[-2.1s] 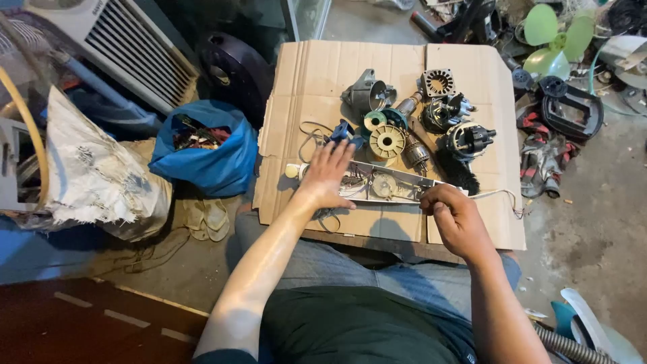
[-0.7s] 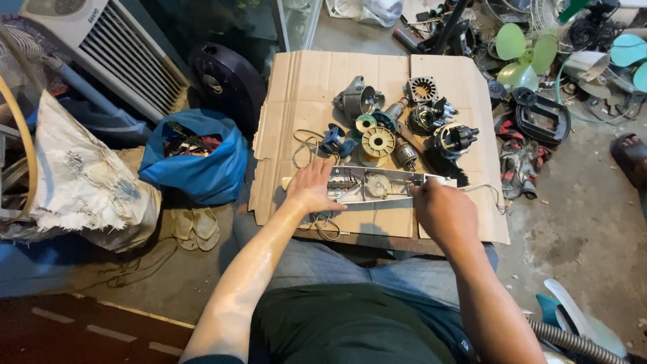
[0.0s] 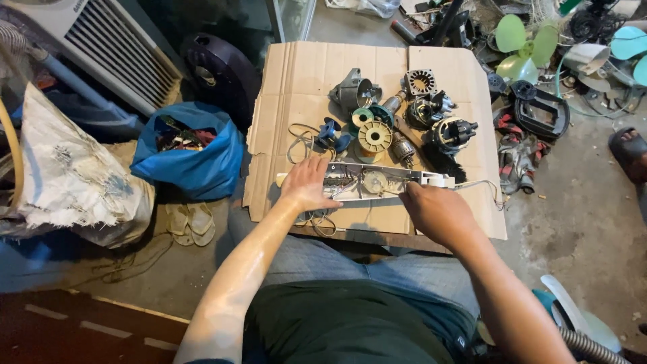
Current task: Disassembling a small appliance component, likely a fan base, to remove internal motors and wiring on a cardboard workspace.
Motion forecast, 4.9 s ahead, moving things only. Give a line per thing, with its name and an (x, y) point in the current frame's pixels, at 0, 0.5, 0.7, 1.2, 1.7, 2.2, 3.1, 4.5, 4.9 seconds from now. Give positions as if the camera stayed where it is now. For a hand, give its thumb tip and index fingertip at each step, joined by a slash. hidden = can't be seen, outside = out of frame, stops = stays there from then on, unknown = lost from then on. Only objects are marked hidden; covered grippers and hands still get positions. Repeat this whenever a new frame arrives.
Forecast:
thin screwdriver: (396, 192) (373, 203) (380, 195) (394, 194) (435, 171) (399, 157) (393, 164) hidden hidden
cardboard work surface: (374, 140) (374, 140) (374, 140) (374, 140) (374, 140) (374, 140) (373, 146) (373, 155) (383, 158)
left hand: (337, 206)/(326, 159) (339, 206)/(326, 160) (338, 206)/(325, 160) (336, 207)/(325, 163) (337, 210)/(342, 157) (383, 234)/(379, 227) (379, 238)/(375, 237) (274, 150)/(259, 157) (287, 165)/(277, 170)
right hand: (409, 198)/(417, 199) (379, 212)/(388, 211) (384, 205)/(396, 206) (401, 197)/(405, 197) (451, 171)/(448, 170) (417, 179)/(414, 166) (408, 184)/(407, 167) (484, 175)/(488, 174) (459, 184)/(471, 200)

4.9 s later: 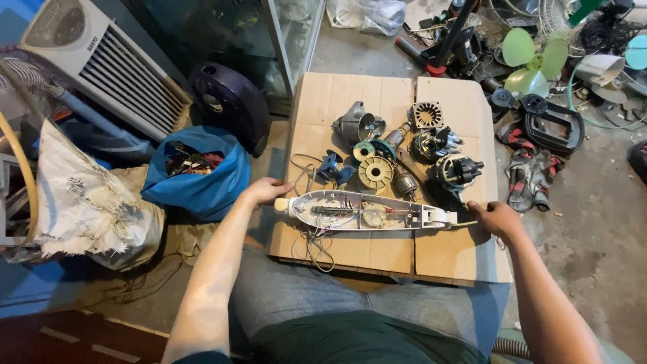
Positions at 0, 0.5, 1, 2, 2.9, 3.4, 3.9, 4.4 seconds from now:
white plastic fan housing with wiring: (364, 212) (364, 212) (364, 212) (364, 212) (357, 227) stops
thin screwdriver: hidden hidden hidden hidden (407, 226) (417, 240) (407, 239) (397, 238)
left hand: (293, 184)/(284, 188) (298, 187)/(294, 194) (299, 186)/(294, 193) (289, 169)/(286, 167) (363, 246)/(352, 199) (364, 246)/(352, 204) stops
right hand: (470, 203)/(483, 219) (471, 206)/(478, 223) (470, 213)/(478, 230) (494, 201)/(496, 198) (410, 235)/(413, 226) (426, 243)/(428, 236) (420, 243)/(419, 241) (414, 250)/(399, 244)

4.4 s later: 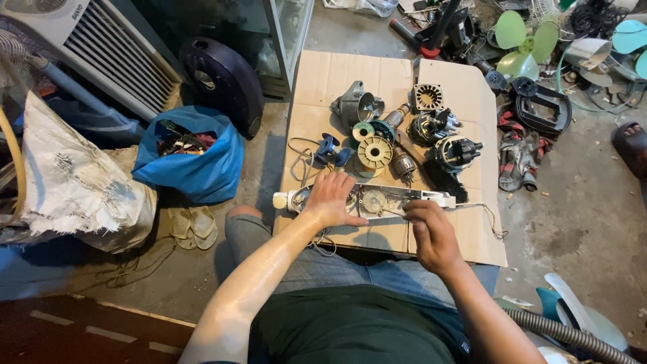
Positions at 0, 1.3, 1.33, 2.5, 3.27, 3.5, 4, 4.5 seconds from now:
right hand: (421, 221)/(405, 217) (401, 215)/(395, 211) (400, 217)/(395, 212) (404, 216)/(397, 209) (405, 216)/(402, 212) (410, 217)/(402, 213) (410, 216)/(402, 206) (418, 212)/(411, 203)

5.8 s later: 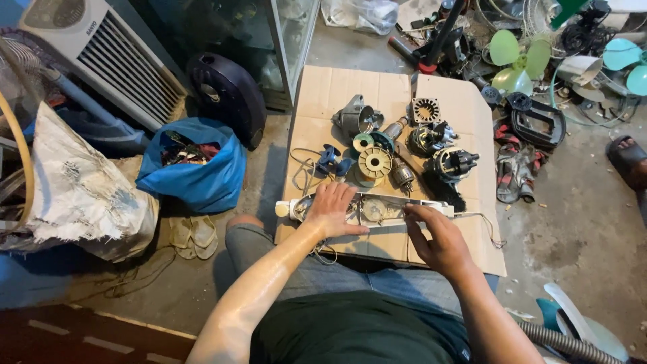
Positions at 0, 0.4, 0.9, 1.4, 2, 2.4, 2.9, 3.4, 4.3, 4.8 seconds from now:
thin screwdriver: (404, 210) (406, 211) (402, 213) (405, 214) (407, 214) (409, 213) (410, 213) (419, 179) (423, 167) (425, 172)
left hand: (367, 230)/(354, 190) (368, 232)/(354, 189) (369, 231)/(356, 188) (368, 230)/(355, 189) (367, 231)/(354, 189) (367, 231)/(354, 189) (367, 231)/(355, 189) (366, 232)/(354, 190) (365, 239)/(370, 173) (364, 240)/(372, 175)
right hand: (411, 220)/(406, 205) (413, 220)/(408, 206) (411, 223)/(402, 213) (415, 224)/(405, 215) (414, 222)/(410, 211) (416, 222)/(412, 209) (418, 219)/(415, 208) (437, 203)/(438, 191) (434, 173)/(442, 160) (439, 175)/(449, 163)

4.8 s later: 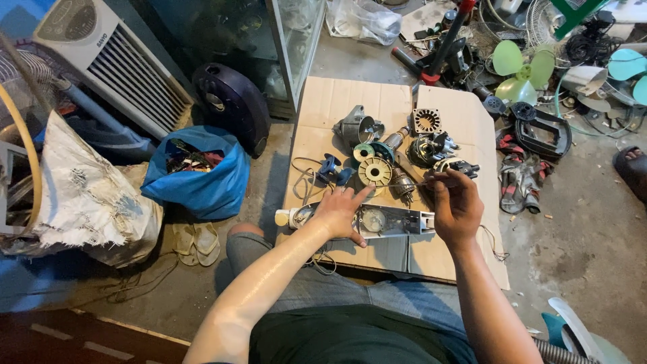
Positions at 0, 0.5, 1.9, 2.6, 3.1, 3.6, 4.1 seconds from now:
thin screwdriver: (425, 180) (431, 200) (389, 208) (370, 208) (364, 207) (369, 208) (374, 209)
left hand: (365, 247)/(373, 182) (364, 242)/(356, 189) stops
right hand: (439, 184)/(449, 171) (445, 201)/(459, 187) (396, 212)/(395, 205) (384, 207)/(382, 206) (375, 197)/(375, 224) (372, 212)/(380, 212) (372, 213)/(382, 208)

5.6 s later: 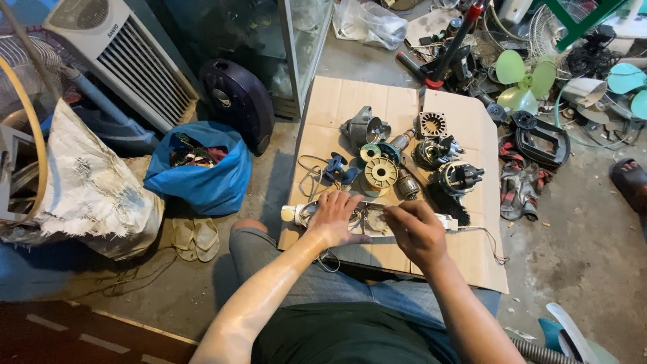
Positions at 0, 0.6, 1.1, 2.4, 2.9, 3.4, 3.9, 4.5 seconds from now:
thin screwdriver: (386, 207) (388, 207) (389, 207) (388, 208) (388, 210) (395, 208) (398, 209) (404, 209)
right hand: (389, 214)/(386, 209) (396, 210)/(387, 203) (393, 210)/(388, 204) (390, 217)/(391, 204) (390, 220)/(391, 211) (401, 211)/(401, 195) (404, 214)/(406, 199) (408, 210)/(416, 197)

